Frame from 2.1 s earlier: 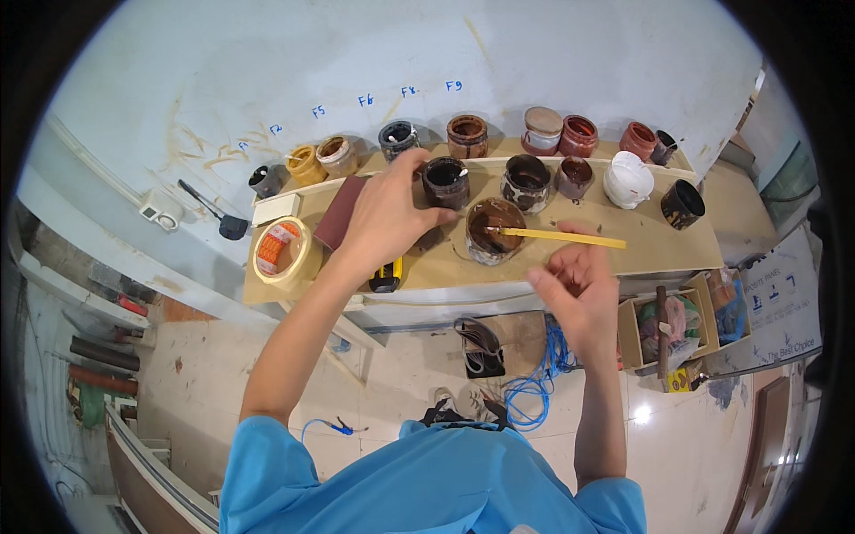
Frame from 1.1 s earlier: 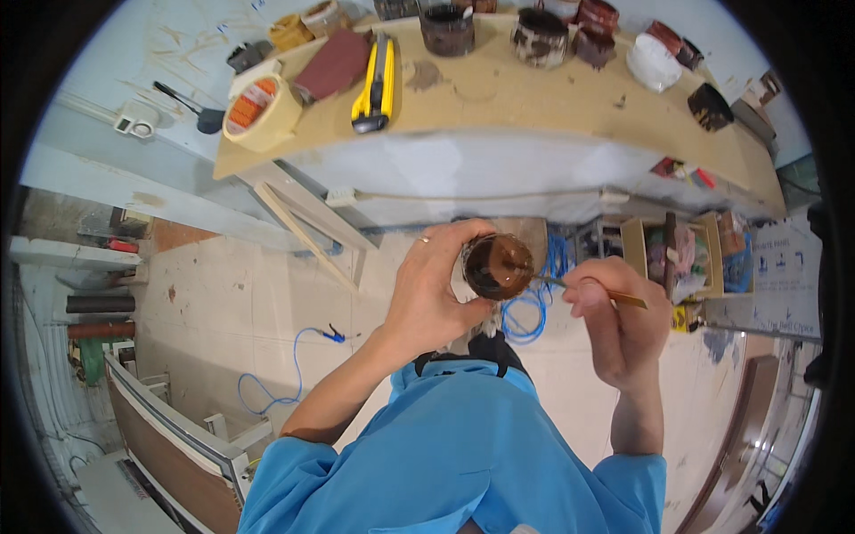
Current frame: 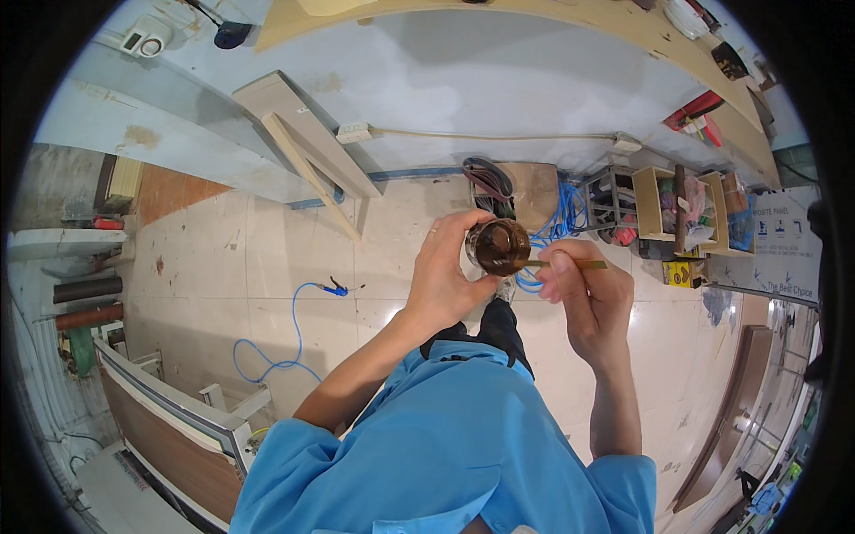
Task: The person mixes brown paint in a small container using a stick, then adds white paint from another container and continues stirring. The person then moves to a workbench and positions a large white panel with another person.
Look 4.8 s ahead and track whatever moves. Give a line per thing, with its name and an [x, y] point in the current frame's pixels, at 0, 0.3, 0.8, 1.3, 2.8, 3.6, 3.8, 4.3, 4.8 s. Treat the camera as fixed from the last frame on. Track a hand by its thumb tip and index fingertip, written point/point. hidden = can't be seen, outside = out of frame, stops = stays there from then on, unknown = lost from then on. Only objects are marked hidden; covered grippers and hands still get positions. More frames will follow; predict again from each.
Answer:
small jar of brown paint: [498, 247] [497, 255] [497, 269] [492, 275] [505, 279] [491, 271] [487, 272] stops
yellow stirring stick: [554, 264] [555, 267] [553, 291] [545, 304] [566, 299] [546, 296] [548, 295] [537, 304] [534, 303]
left hand: [490, 275]/[486, 216] [488, 283]/[485, 226] [492, 295]/[489, 240] [493, 298]/[484, 244] [495, 301]/[497, 250] [495, 295]/[479, 241] [494, 294]/[475, 242] [482, 292]/[471, 244] [482, 296]/[465, 239]
right hand: [561, 254]/[548, 251] [564, 268]/[550, 263] [565, 288]/[551, 281] [558, 296]/[544, 290] [571, 294]/[559, 286] [557, 298]/[541, 292] [554, 298]/[539, 294] [544, 301]/[532, 295] [550, 294]/[536, 287]

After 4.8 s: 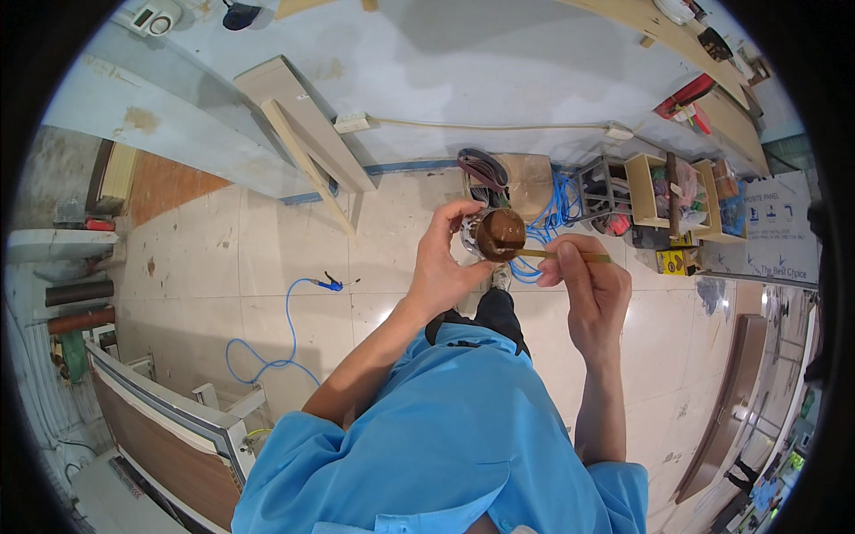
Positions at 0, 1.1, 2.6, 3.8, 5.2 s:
small jar of brown paint: [496, 234] [477, 233] [483, 231] [503, 228] [521, 237]
yellow stirring stick: [552, 255] [544, 248] [529, 245] hidden [577, 264]
left hand: [493, 263]/[474, 204] [438, 232]/[479, 196] [445, 208]/[498, 219] [483, 195]/[515, 222] [488, 202]/[532, 224]
right hand: [567, 244]/[552, 241] [537, 249]/[534, 245] [530, 241]/[522, 233] [573, 255]/[569, 252] [585, 257]/[571, 259]

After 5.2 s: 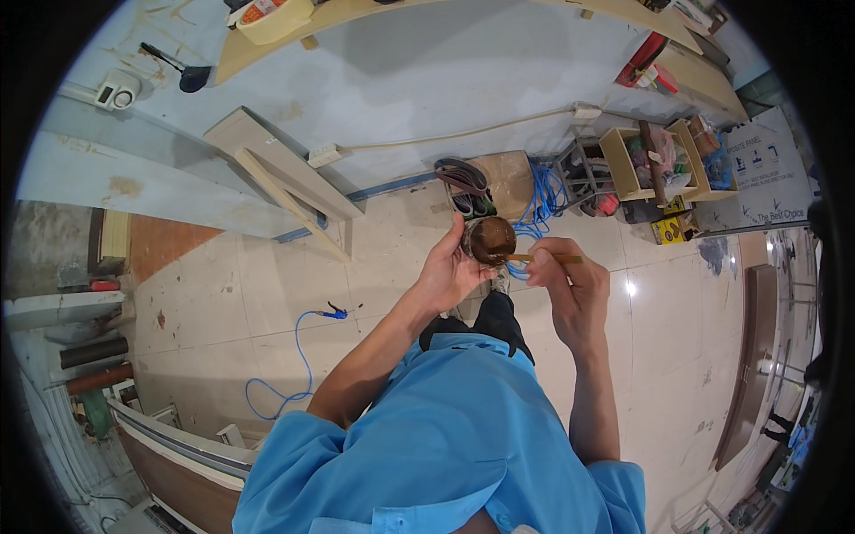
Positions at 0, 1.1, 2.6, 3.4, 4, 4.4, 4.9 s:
small jar of brown paint: [489, 240] [451, 210] [467, 231] [464, 234] [478, 239] stops
yellow stirring stick: [540, 259] [536, 231] [521, 234] [513, 243] [522, 244] [527, 238] [514, 271]
left hand: [450, 213]/[497, 226] [411, 187]/[460, 172] [428, 233]/[445, 201] [430, 234]/[441, 209] [443, 241]/[455, 214] stops
right hand: [546, 250]/[534, 255] [546, 238]/[539, 227] [527, 228]/[516, 227] [514, 236]/[506, 236] [511, 243]/[505, 237] [517, 244]/[513, 236] [511, 272]/[508, 264]

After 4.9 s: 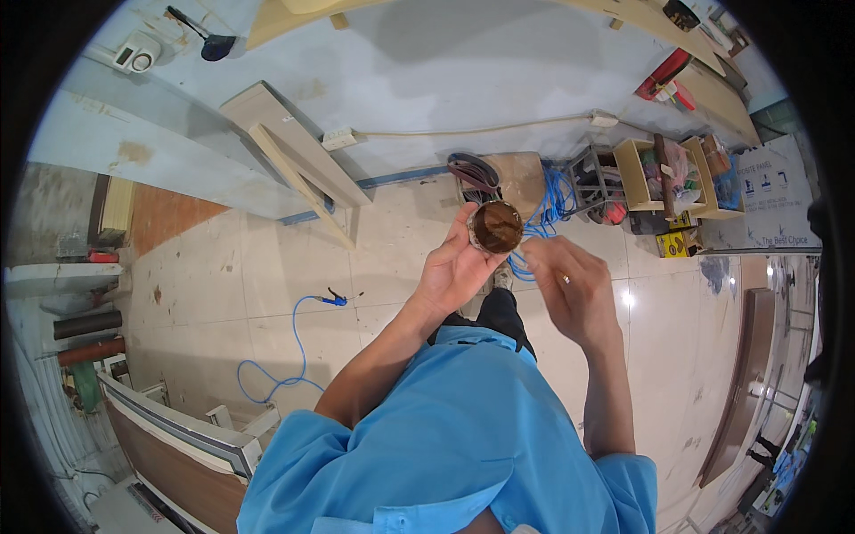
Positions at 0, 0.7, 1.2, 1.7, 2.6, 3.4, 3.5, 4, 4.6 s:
small jar of brown paint: [496, 228] [489, 219] [476, 175] [464, 172] [470, 183] [610, 6] [609, 4] [594, 3] [605, 11]
yellow stirring stick: [537, 263] [537, 245] [555, 197] [526, 181] [519, 171] [663, 19] [662, 16] [645, 16] [655, 25]
left hand: [461, 229]/[473, 203] [451, 219]/[468, 187] [443, 165]/[457, 135] [440, 165]/[465, 145] [430, 170]/[477, 168] [563, 73]/[563, 66] [558, 63]/[557, 54] [528, 28]/[530, 11] [534, 36]/[544, 21]
right hand: [534, 264]/[532, 256] [532, 245]/[530, 234] [565, 207]/[562, 197] [531, 195]/[534, 179] [497, 198]/[513, 165] [598, 22]/[625, 0] [595, 19]/outside [578, 17]/outside [579, 21]/[616, 2]

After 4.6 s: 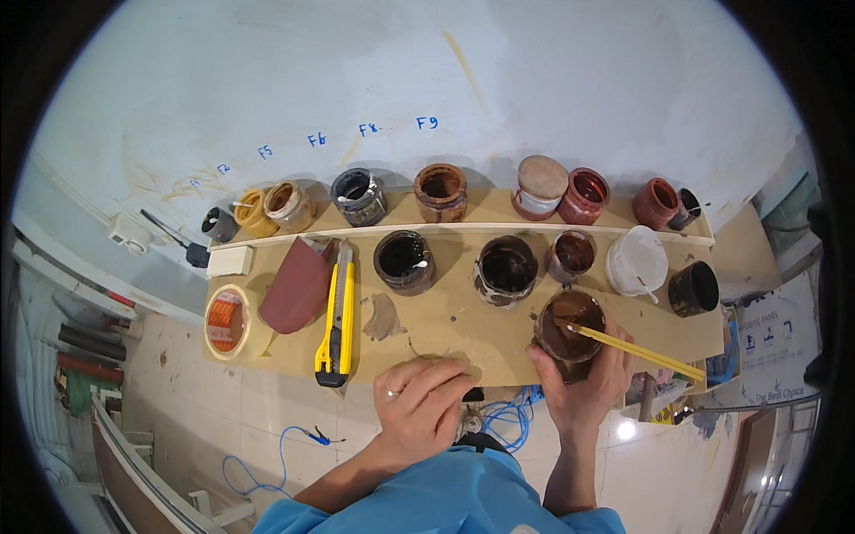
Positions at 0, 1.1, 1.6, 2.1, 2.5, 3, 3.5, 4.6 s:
small jar of brown paint: [570, 330] [566, 323] [570, 327] [576, 324] [584, 320] [592, 313] [590, 314] [583, 318]
yellow stirring stick: [633, 350] [608, 357] [627, 354] [641, 348] [645, 342] [655, 332] [652, 330] [646, 335]
left hand: [456, 390]/[468, 380] [441, 392]/[452, 378] [450, 393]/[467, 382] [467, 393]/[480, 376] [473, 397]/[481, 377] stops
right hand: [529, 349]/[595, 308] [526, 349]/[588, 303] [530, 346]/[596, 305] [547, 341]/[605, 308] [557, 338]/[610, 309] [568, 329]/[618, 301] [568, 325]/[618, 300] [557, 332]/[612, 305]

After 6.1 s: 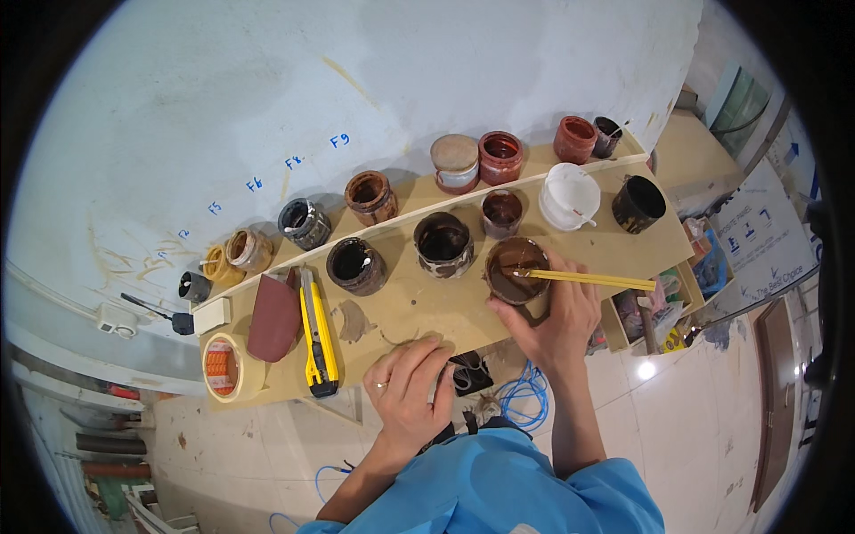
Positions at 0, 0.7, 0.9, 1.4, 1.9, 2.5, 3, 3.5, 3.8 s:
yellow stirring stick: [585, 278] [524, 253] hidden hidden hidden hidden hidden hidden hidden
left hand: [447, 370]/[444, 351] [416, 353]/[406, 339] [416, 346]/[407, 328] [444, 405]/[442, 393] [603, 529]/[617, 517] [666, 503]/[674, 493] [745, 441]/[745, 437] [774, 383]/[771, 380] [785, 357]/[783, 354]
right hand: [493, 302]/[542, 248] [467, 295]/[524, 246] [473, 302]/[533, 250] [507, 422]/[515, 416] [583, 484]/[583, 475] [660, 490]/[653, 491] [664, 511]/[661, 511] [744, 433]/[741, 434] [767, 402]/[765, 403]

